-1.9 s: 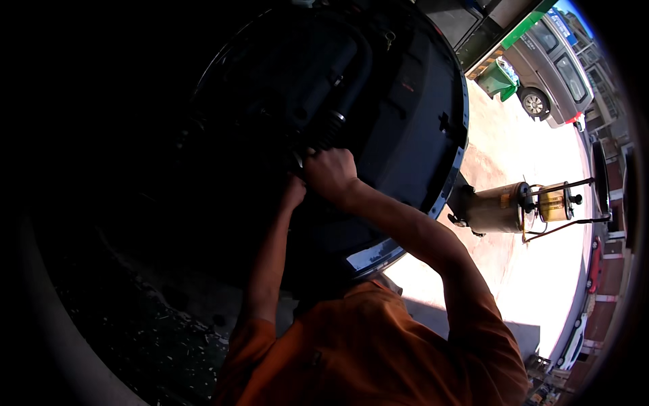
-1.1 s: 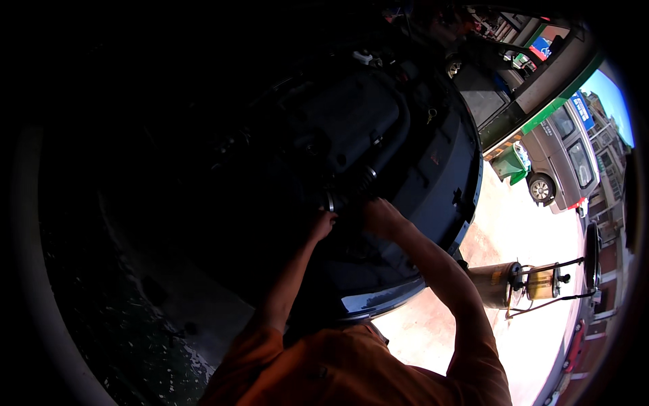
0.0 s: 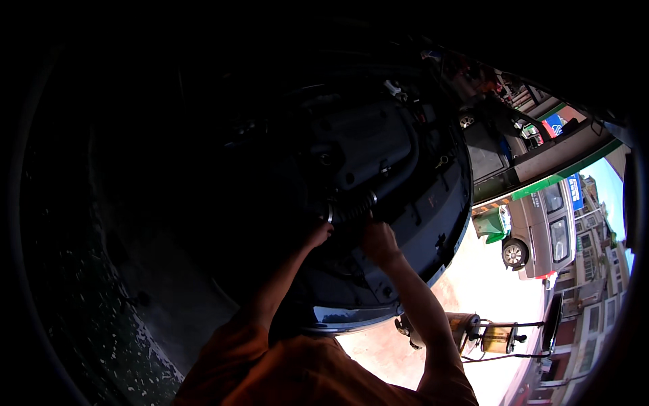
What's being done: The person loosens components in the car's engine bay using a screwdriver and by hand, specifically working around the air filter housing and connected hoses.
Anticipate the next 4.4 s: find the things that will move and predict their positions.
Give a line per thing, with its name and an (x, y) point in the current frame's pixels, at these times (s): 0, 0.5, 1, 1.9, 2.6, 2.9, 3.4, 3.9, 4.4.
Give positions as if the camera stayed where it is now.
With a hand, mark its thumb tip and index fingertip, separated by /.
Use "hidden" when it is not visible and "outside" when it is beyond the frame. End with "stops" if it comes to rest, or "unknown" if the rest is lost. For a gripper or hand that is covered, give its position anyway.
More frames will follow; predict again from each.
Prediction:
left hand: (328, 233)/(332, 230) (321, 233)/(329, 231) (315, 231)/(327, 228) (326, 234)/(328, 229) (328, 232)/(328, 230) (325, 233)/(329, 230) (315, 232)/(325, 227) (320, 232)/(324, 228) (326, 232)/(327, 229)
right hand: (358, 234)/(358, 221) (362, 239)/(357, 232) (364, 231)/(363, 223) (350, 225)/(361, 222) (347, 234)/(350, 227) (350, 238)/(347, 232) (356, 224)/(362, 226) (346, 223)/(358, 220) (353, 233)/(358, 218)

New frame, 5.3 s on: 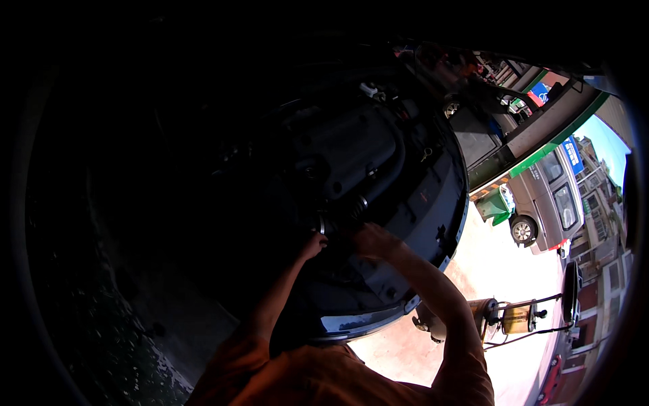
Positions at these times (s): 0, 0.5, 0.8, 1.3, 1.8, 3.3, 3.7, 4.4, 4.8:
screwdriver with green and yellow handle: hidden hidden hidden hidden (380, 266) (372, 292) (361, 265) (322, 216) (321, 211)
left hand: (326, 245)/(326, 242) (327, 245)/(328, 243) (326, 245)/(326, 242) (322, 246)/(322, 242) (267, 204)/(264, 194) (239, 179)/(228, 173) (245, 189)/(239, 181) (254, 194)/(248, 183) (254, 193)/(248, 183)
right hand: (344, 243)/(343, 235) (349, 241)/(346, 231) (349, 235)/(350, 229) (344, 241)/(342, 228) (392, 275)/(395, 273) (378, 305)/(378, 304) (367, 278)/(373, 272) (332, 231)/(328, 214) (328, 226)/(324, 217)

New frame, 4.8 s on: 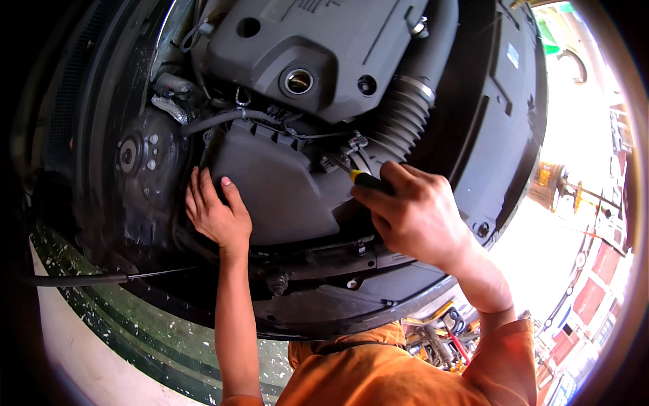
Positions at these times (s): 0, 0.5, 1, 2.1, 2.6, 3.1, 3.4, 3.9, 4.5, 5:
left hand: (223, 179)/(205, 168) (221, 171)/(202, 163) (221, 160)/(201, 152) (225, 163)/(205, 149) (309, 149)/(320, 144) (327, 155)/(323, 149) (315, 156)/(318, 150) (304, 146)/(298, 145) (311, 140)/(304, 137) (297, 134)/(318, 122)
right hand: (382, 210)/(368, 194) (382, 199)/(366, 181) (351, 153)/(356, 151) (344, 165)/(344, 166) (345, 182)/(344, 172) (337, 174)/(342, 179) (340, 204)/(336, 195) (327, 181)/(327, 177) (343, 167)/(345, 161) (354, 173)/(366, 172)

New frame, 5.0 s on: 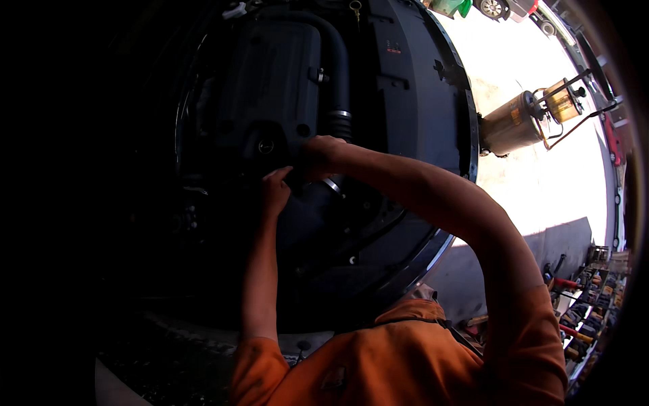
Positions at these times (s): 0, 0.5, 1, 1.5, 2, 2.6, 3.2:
left hand: (281, 180)/(291, 167) (278, 184)/(289, 175) (285, 180)/(286, 180) stops
right hand: (309, 177)/(319, 175) (308, 176)/(310, 173) (302, 184)/(302, 179) (306, 191)/(306, 190) (301, 192)/(299, 190) (299, 184)/(305, 182) (299, 182)/(291, 164)

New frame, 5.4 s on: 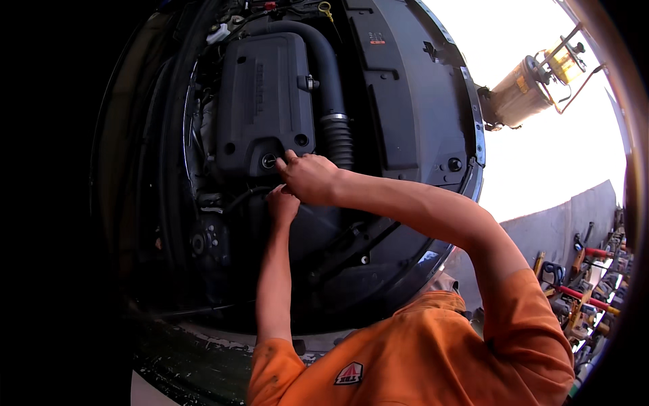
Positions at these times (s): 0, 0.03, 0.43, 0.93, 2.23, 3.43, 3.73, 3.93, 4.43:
screwdriver with green and yellow handle: hidden hidden hidden hidden (329, 177) (422, 212) (415, 213) (401, 225) (380, 227)
right hand: (298, 186)/(288, 177) (298, 186)/(289, 179) (291, 188)/(281, 175) (302, 187)/(293, 170) (342, 184)/(333, 171) (450, 223)/(452, 211) (443, 222)/(444, 211) (429, 224)/(428, 216) (405, 226)/(402, 219)

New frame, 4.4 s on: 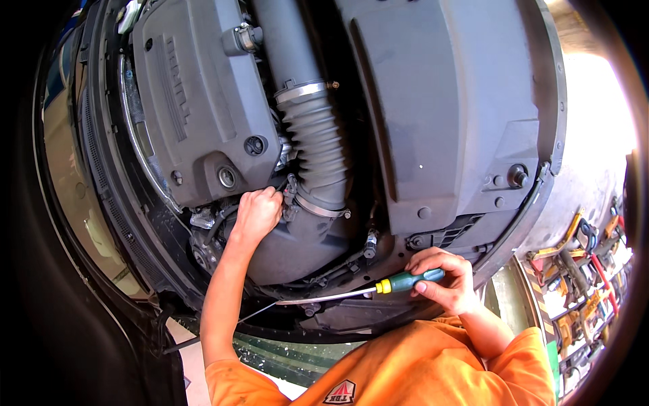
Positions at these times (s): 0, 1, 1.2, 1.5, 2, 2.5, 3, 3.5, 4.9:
screwdriver with green and yellow handle: (379, 287) (408, 323) (409, 327) (417, 328) (381, 302) (237, 247) (215, 246) hidden hidden
left hand: (276, 203)/(273, 205) (261, 177)/(264, 173) (262, 173)/(262, 170) (263, 170)/(262, 169) (239, 208)/(239, 197) (233, 226)/(225, 211) (230, 214)/(227, 200) (234, 206)/(229, 201) (239, 198)/(229, 192)
right hand: (416, 287)/(415, 274) (437, 324)/(439, 312) (436, 328)/(438, 315) (441, 329)/(444, 316) (415, 321)/(420, 304) (242, 253)/(240, 242) (230, 242)/(217, 243) (217, 252)/(217, 244) (218, 241)/(220, 239)

